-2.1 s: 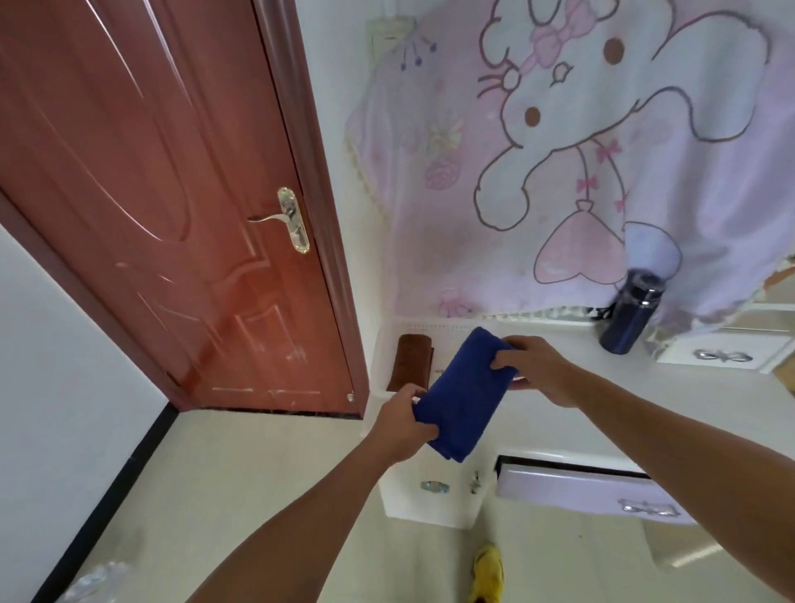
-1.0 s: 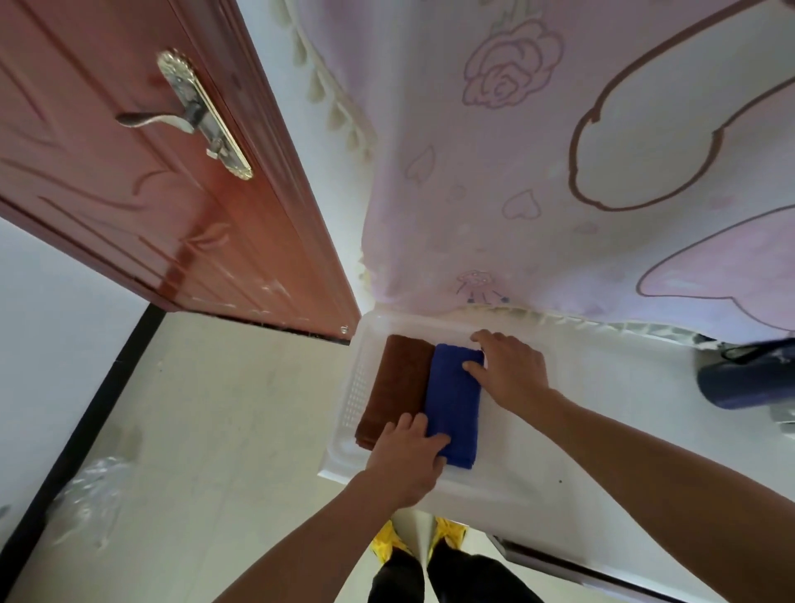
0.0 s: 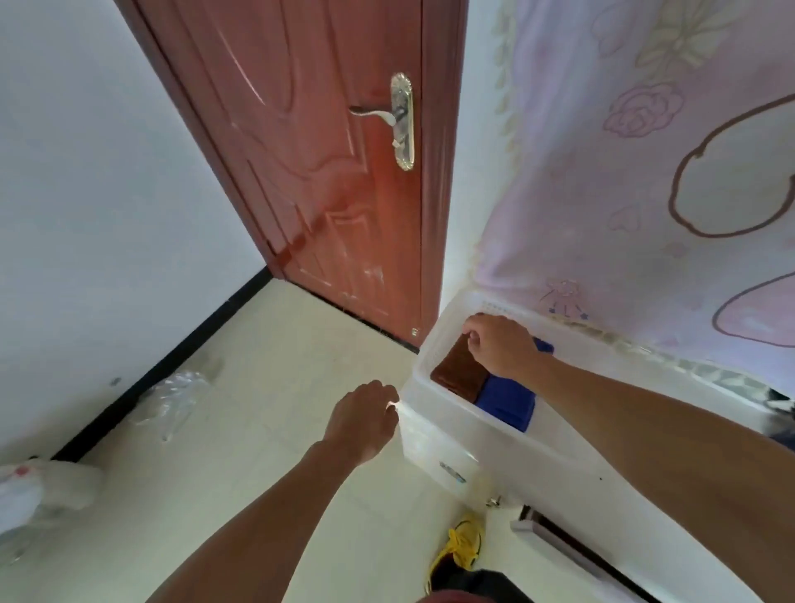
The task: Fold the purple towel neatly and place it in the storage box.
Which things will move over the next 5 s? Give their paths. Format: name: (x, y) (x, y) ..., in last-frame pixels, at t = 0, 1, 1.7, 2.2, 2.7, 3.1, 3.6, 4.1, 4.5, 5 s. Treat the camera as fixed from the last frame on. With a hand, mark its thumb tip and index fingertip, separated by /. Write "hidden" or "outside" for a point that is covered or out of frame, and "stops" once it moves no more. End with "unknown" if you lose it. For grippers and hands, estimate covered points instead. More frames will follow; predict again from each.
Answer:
left hand: (392, 402)/(398, 393) outside unknown
right hand: (472, 336)/(464, 330) outside outside outside outside outside outside outside outside outside

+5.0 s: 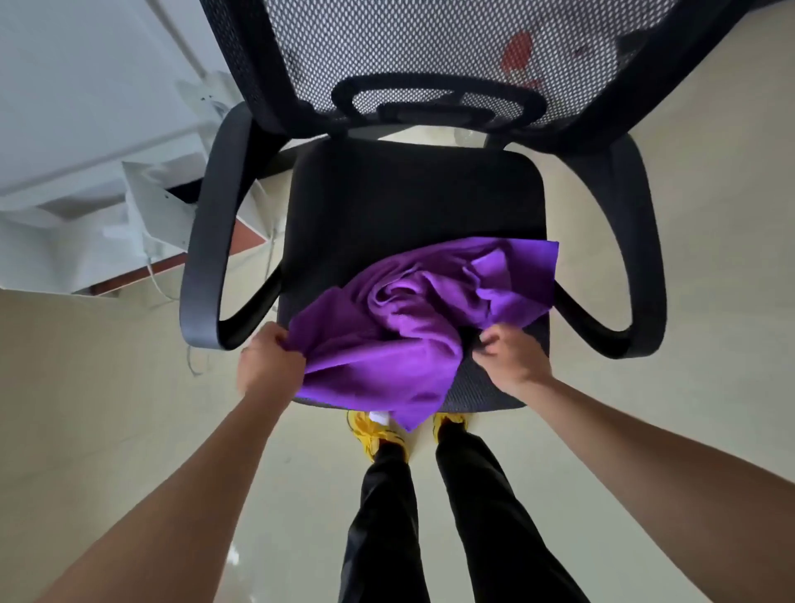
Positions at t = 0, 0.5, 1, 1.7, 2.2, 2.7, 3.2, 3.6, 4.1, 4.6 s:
purple towel: (416, 321) (414, 328) (430, 334) (384, 307) (382, 302) (404, 292) (401, 297) (409, 298) (408, 300) (414, 386)
left hand: (282, 362)/(291, 343) (301, 377)/(299, 361) (408, 283)/(395, 280) (354, 248)/(331, 251) (353, 234)/(322, 244) (308, 209)/(297, 212) (354, 374)/(328, 368) (351, 395)/(333, 394) (359, 457)/(345, 450) (319, 515)/(317, 532)
right hand: (476, 355)/(479, 352) (450, 320)/(447, 318) (479, 290)/(494, 300) (431, 285)/(431, 302) (494, 219)/(494, 244) (523, 228)/(519, 233) (465, 323)/(485, 348) (516, 346)/(513, 343) (466, 404)/(476, 406) (536, 470)/(531, 497)

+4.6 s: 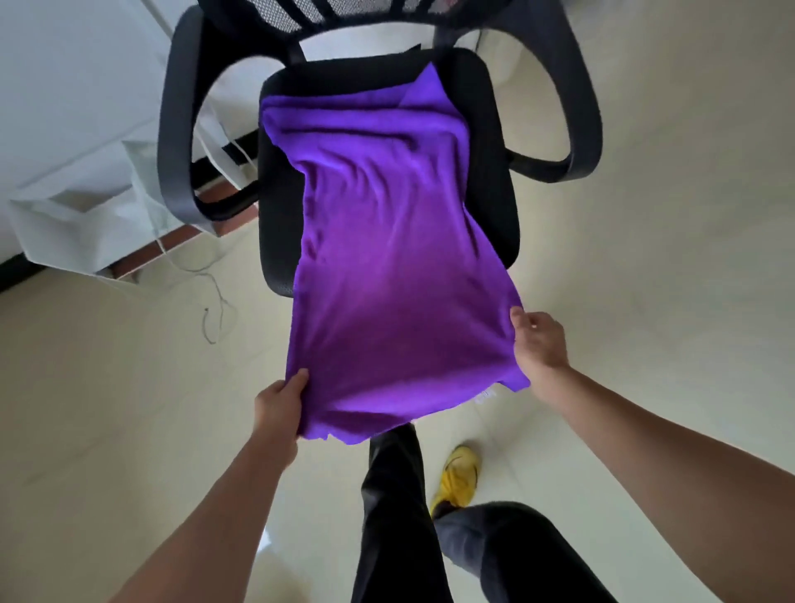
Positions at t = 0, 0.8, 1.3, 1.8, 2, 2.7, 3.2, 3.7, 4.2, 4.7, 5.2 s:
purple towel: (388, 255) (384, 352) (374, 308) (364, 213) (368, 191) (374, 205) (370, 182) (339, 225) (296, 127) outside outside
left hand: (309, 374)/(309, 390) (305, 566)/(290, 583) (247, 410)/(251, 409) (227, 179)/(235, 192) (239, 125)/(246, 136) (277, 134)/(279, 135) (261, 111)/(251, 132) (88, 162)/(117, 188) outside outside outside
right hand: (514, 304)/(513, 332) (514, 523)/(523, 529) (536, 348)/(539, 361) (497, 147)/(498, 155) (480, 108)/(487, 116) (441, 116)/(443, 117) (475, 104)/(480, 103) (575, 133)/(580, 140) outside outside outside

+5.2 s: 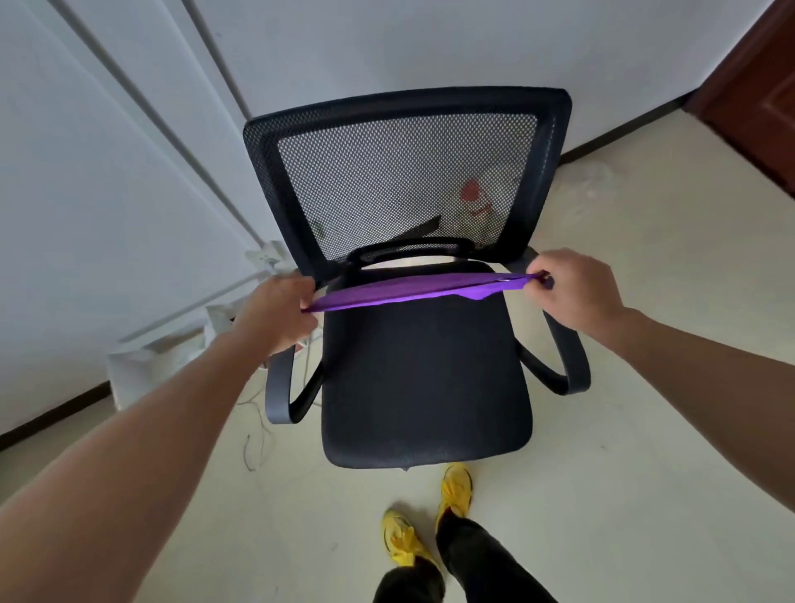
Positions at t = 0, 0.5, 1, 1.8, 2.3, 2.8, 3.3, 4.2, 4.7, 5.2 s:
purple towel: (422, 288) (413, 405) (413, 398) (412, 381) (412, 381) (415, 383) (427, 377) (404, 387) stops
left hand: (302, 316)/(304, 309) (320, 490)/(325, 482) (323, 417)/(326, 412) (388, 378)/(386, 363) (376, 420)/(366, 414) (370, 413)/(361, 359) (372, 408)/(359, 382) (389, 420)/(383, 374) (390, 427)/(380, 374) (393, 381)/(390, 364)
right hand: (537, 283)/(536, 279) (524, 470)/(523, 467) (506, 408)/(504, 403) (450, 361)/(446, 354) (466, 398)/(469, 397) (461, 375)/(476, 374) (448, 353)/(459, 333) (416, 340)/(412, 337) (438, 423)/(436, 422) (426, 403)/(442, 393)

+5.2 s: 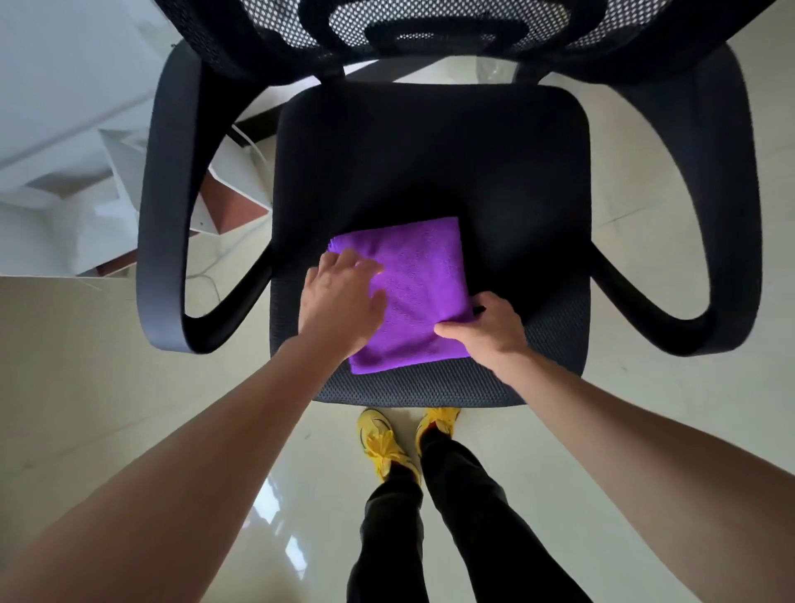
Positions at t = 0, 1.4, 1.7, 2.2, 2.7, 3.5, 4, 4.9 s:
purple towel: (405, 295) (438, 317) (431, 330) (439, 402) outside hidden hidden hidden
left hand: (384, 289)/(381, 259) (406, 317)/(415, 279) (391, 315)/(425, 258) (383, 409)/(402, 382) outside unknown
right hand: (433, 327)/(459, 311) (470, 413)/(458, 361) (464, 353)/(477, 302) (486, 443)/(492, 400) outside unknown

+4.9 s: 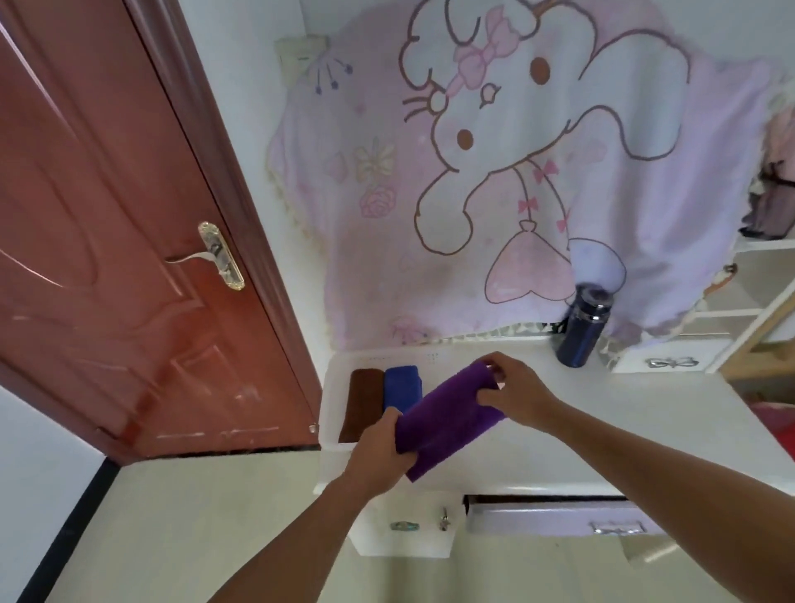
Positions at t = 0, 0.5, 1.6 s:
purple towel: (450, 418) (438, 382) (439, 394)
left hand: (414, 459)/(410, 432) (429, 417)/(417, 402) (421, 413)/(422, 422)
right hand: (478, 399)/(472, 371) (440, 343)/(433, 335) (438, 384)/(424, 378)

